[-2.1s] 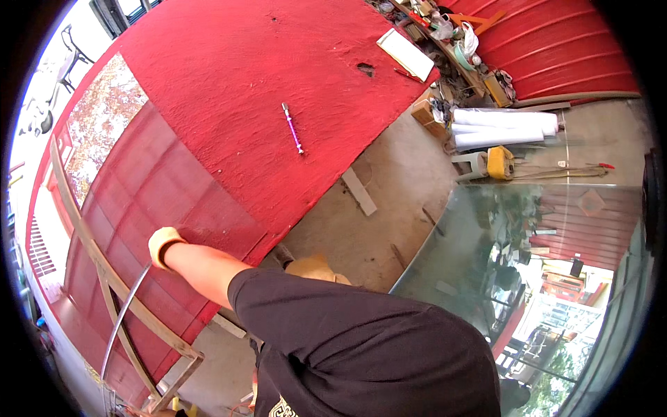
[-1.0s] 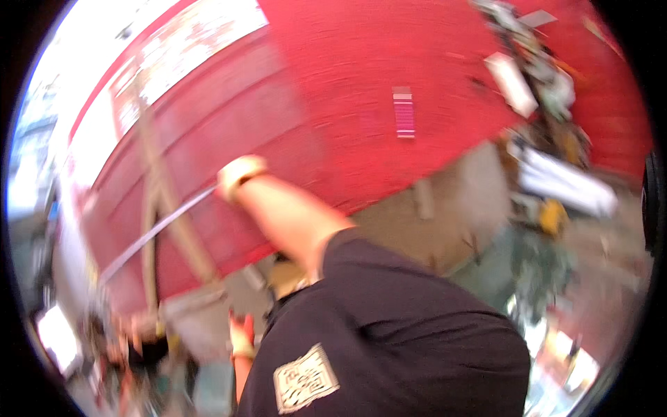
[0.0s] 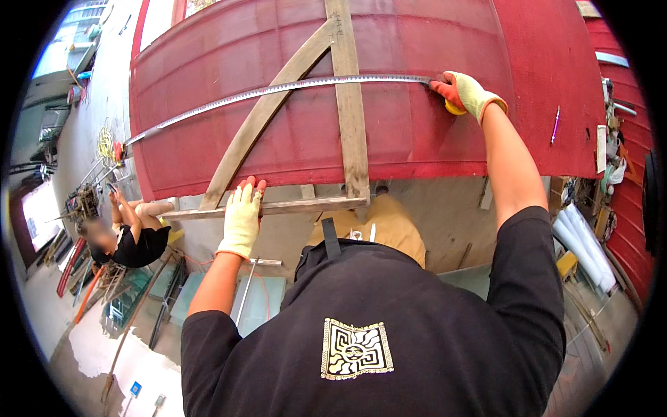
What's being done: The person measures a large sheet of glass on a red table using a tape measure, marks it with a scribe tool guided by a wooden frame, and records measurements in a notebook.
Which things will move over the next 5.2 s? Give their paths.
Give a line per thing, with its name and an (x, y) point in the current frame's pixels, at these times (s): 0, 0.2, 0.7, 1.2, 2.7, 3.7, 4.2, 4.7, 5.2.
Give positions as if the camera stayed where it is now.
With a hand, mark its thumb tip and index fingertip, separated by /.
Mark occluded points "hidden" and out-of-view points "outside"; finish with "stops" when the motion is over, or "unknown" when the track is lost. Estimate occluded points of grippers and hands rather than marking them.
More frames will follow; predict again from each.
yellow tape measure: (451, 100) (453, 103) (463, 101) (476, 181) (546, 144) stops
wooden T-square frame: (349, 104) (354, 104) (352, 99) (368, 94) (372, 74) (371, 76) (378, 71) (390, 71) (397, 78)
purple glass cutter: (555, 125) (555, 125) (555, 125) (555, 125) (571, 134) (309, 25) (247, 59) (259, 68) (406, 44)
left hand: (255, 209)/(263, 182) (255, 206)/(262, 178) (262, 223)/(268, 185) (340, 211)/(323, 177) (329, 73)/(333, 52) (337, 79)/(337, 58) (345, 86)/(348, 64) (352, 89)/(355, 69) (361, 83)/(363, 63)
right hand: (436, 93)/(443, 83) (436, 94)/(441, 80) (444, 90)/(447, 95) (447, 160)/(438, 165) (569, 131)/(571, 131) (370, 29)/(385, 16) (264, 76)/(268, 66) (271, 77)/(271, 79) (416, 38)/(400, 35)

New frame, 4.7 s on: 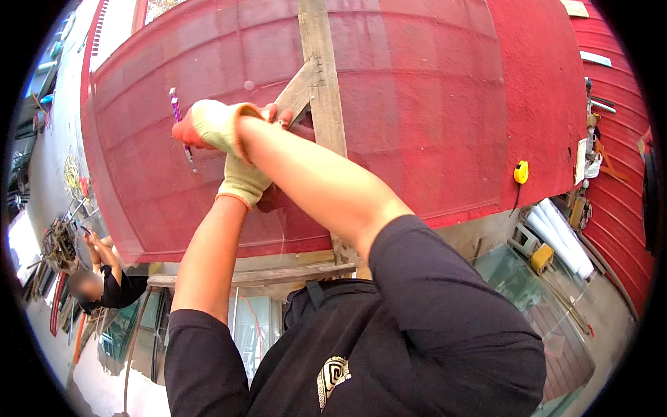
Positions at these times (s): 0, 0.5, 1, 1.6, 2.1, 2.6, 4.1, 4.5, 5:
wooden T-square frame: (327, 120) (334, 134) (331, 124) (330, 115) (327, 117) (330, 118) (330, 123) (332, 125) (351, 179)
purple glass cutter: (181, 127) (344, 89) (384, 97) (379, 82) (365, 8) outside outside (362, 62) (381, 254)
left hand: (285, 142)/(287, 116) (293, 137)/(293, 114) (293, 137)/(295, 111) (293, 137)/(295, 112) (295, 137)/(294, 111) (297, 136)/(297, 111) (297, 136)/(298, 111) (294, 135)/(297, 111) (307, 141)/(308, 121)
right hand: (194, 139)/(196, 139) (356, 82)/(335, 78) (392, 88)/(371, 83) (372, 75)/(364, 70) outside/(351, 9) outside outside (348, 55)/(348, 55) (376, 254)/(375, 246)

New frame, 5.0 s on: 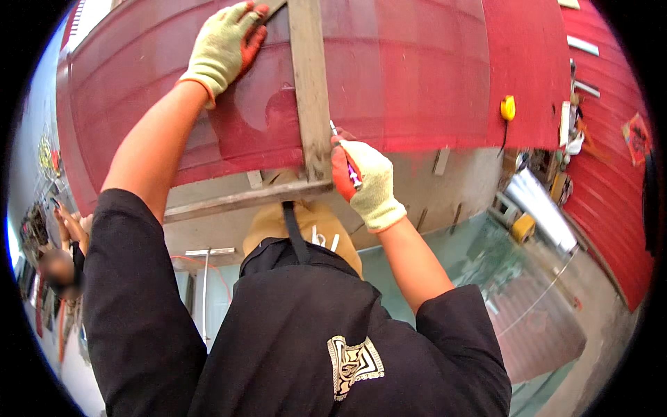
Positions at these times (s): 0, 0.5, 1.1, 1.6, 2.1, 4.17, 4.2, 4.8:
wooden T-square frame: (310, 68) (315, 74) (311, 53) (309, 37) outside (481, 34) (480, 32) (490, 47)
purple glass cutter: (347, 158) (356, 198) (348, 184) (423, 202) (447, 278) (537, 104) (535, 101) (520, 130)
narrow glass strip: (356, 68) (356, 68) (344, 56) (387, 43) (460, 126) (521, 62) (520, 60) (512, 53)
left hand: (261, 26)/(264, 7) (279, 32)/(282, 11) (248, 65)/(219, 45) (252, 69)/(222, 47) (236, 87)/(218, 55) (490, 51)/(484, 30) (490, 53)/(482, 30) (499, 59)/(494, 34)
right hand: (340, 153)/(338, 142) (350, 195)/(341, 199) (346, 162)/(338, 160) (442, 180)/(421, 164) (464, 265)/(456, 255) (541, 92)/(535, 90) (539, 89)/(534, 86) (517, 122)/(515, 126)

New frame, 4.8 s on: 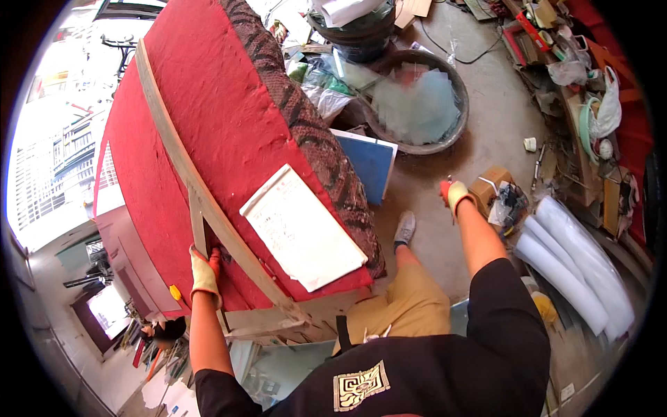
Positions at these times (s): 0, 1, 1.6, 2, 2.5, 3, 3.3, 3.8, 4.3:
wooden T-square frame: (222, 227) (241, 233) (228, 329) (236, 341) (229, 340) (222, 333) (210, 333) (202, 333) (244, 337)
purple glass cutter: (450, 193) (445, 308) (418, 248) (333, 253) (322, 275) (360, 311) (405, 286) (397, 285) (383, 313)
left hand: (214, 249)/(195, 241) (228, 264)/(205, 256) (233, 343)/(220, 343) (252, 353)/(249, 355) (247, 349)/(241, 352) (244, 344)/(241, 346) (241, 342)/(235, 345) (230, 357)/(231, 339) (251, 354)/(255, 343)
right hand: (440, 184)/(438, 193) (436, 304)/(436, 308) (404, 253)/(410, 245) (329, 258)/(322, 232) (318, 278)/(312, 261) (352, 312)/(361, 308) (394, 291)/(400, 276) (375, 292)/(377, 274) (360, 318)/(364, 301)

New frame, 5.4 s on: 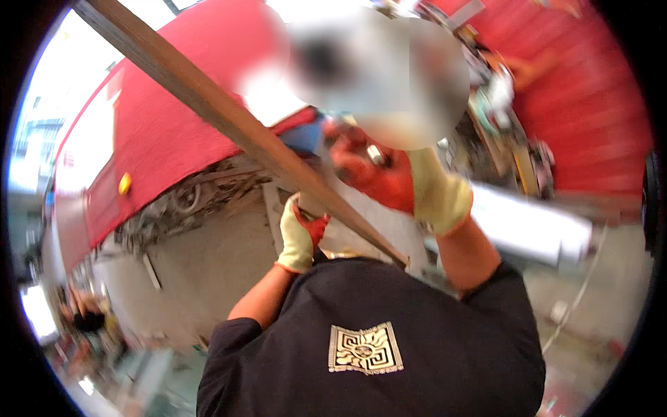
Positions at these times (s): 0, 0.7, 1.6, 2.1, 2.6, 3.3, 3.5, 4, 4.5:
wooden T-square frame: (281, 167) (508, 287) (515, 236) (494, 251) (501, 244) hidden hidden hidden (443, 177)
purple glass cutter: (370, 152) hidden (563, 234) hidden hidden (344, 157) (281, 139) (244, 131) (251, 127)
left hand: (329, 212)/(310, 195) (455, 267)/(466, 247) (342, 205)/(335, 198) (354, 235)/(340, 231) (358, 238)/(344, 234) (267, 292)/(270, 293) (276, 288)/(280, 288) (226, 260)/(234, 263) (130, 188)/(121, 189)
right hand: (335, 166)/(331, 135) (633, 180)/(619, 165) (561, 221)/(558, 229) (507, 272)/(508, 272) (496, 216)/(488, 219) (334, 164)/(341, 159) (274, 147)/(283, 136) (243, 135)/(248, 120) (247, 132)/(254, 116)

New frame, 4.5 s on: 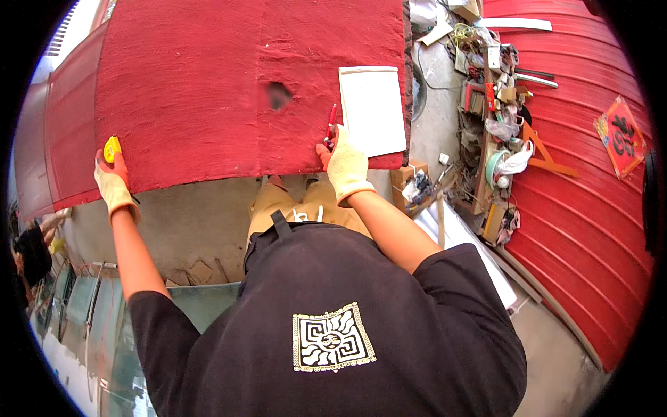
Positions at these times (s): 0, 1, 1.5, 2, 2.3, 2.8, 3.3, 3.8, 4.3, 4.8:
yellow tape measure: (112, 150) (273, 132) (312, 129) (317, 129) (316, 130) (320, 131) (302, 127) (293, 129) (295, 125) (298, 124)
purple glass cutter: (328, 142) (381, 110) (401, 97) (376, 72) (377, 73) (444, 104) (450, 151) (372, 126) (363, 118) (354, 110)
white notebook: (372, 111) (372, 111) (372, 111) (367, 112) (366, 116) (402, 114) (443, 126) (363, 127) (343, 142) (340, 123)
red pen: (331, 121) (369, 99) (391, 93) (366, 72) (369, 77) (438, 109) (446, 153) (370, 131) (350, 169) (334, 102)
left hand: (116, 154)/(101, 151) (250, 119)/(256, 114) (318, 126)/(299, 110) (324, 127)/(303, 112) (323, 127)/(301, 114) (320, 127)/(302, 115) (293, 126)/(271, 118) (279, 135)/(257, 127) (282, 135)/(259, 126) (287, 132)/(263, 122)
right hand: (321, 147)/(335, 128) (381, 116)/(381, 110) (399, 101)/(398, 90) (379, 75)/(375, 56) (382, 77)/(386, 69) (440, 105)/(442, 101) (453, 149)/(452, 148) (383, 130)/(378, 129) (359, 162)/(352, 160) (347, 105)/(342, 102)

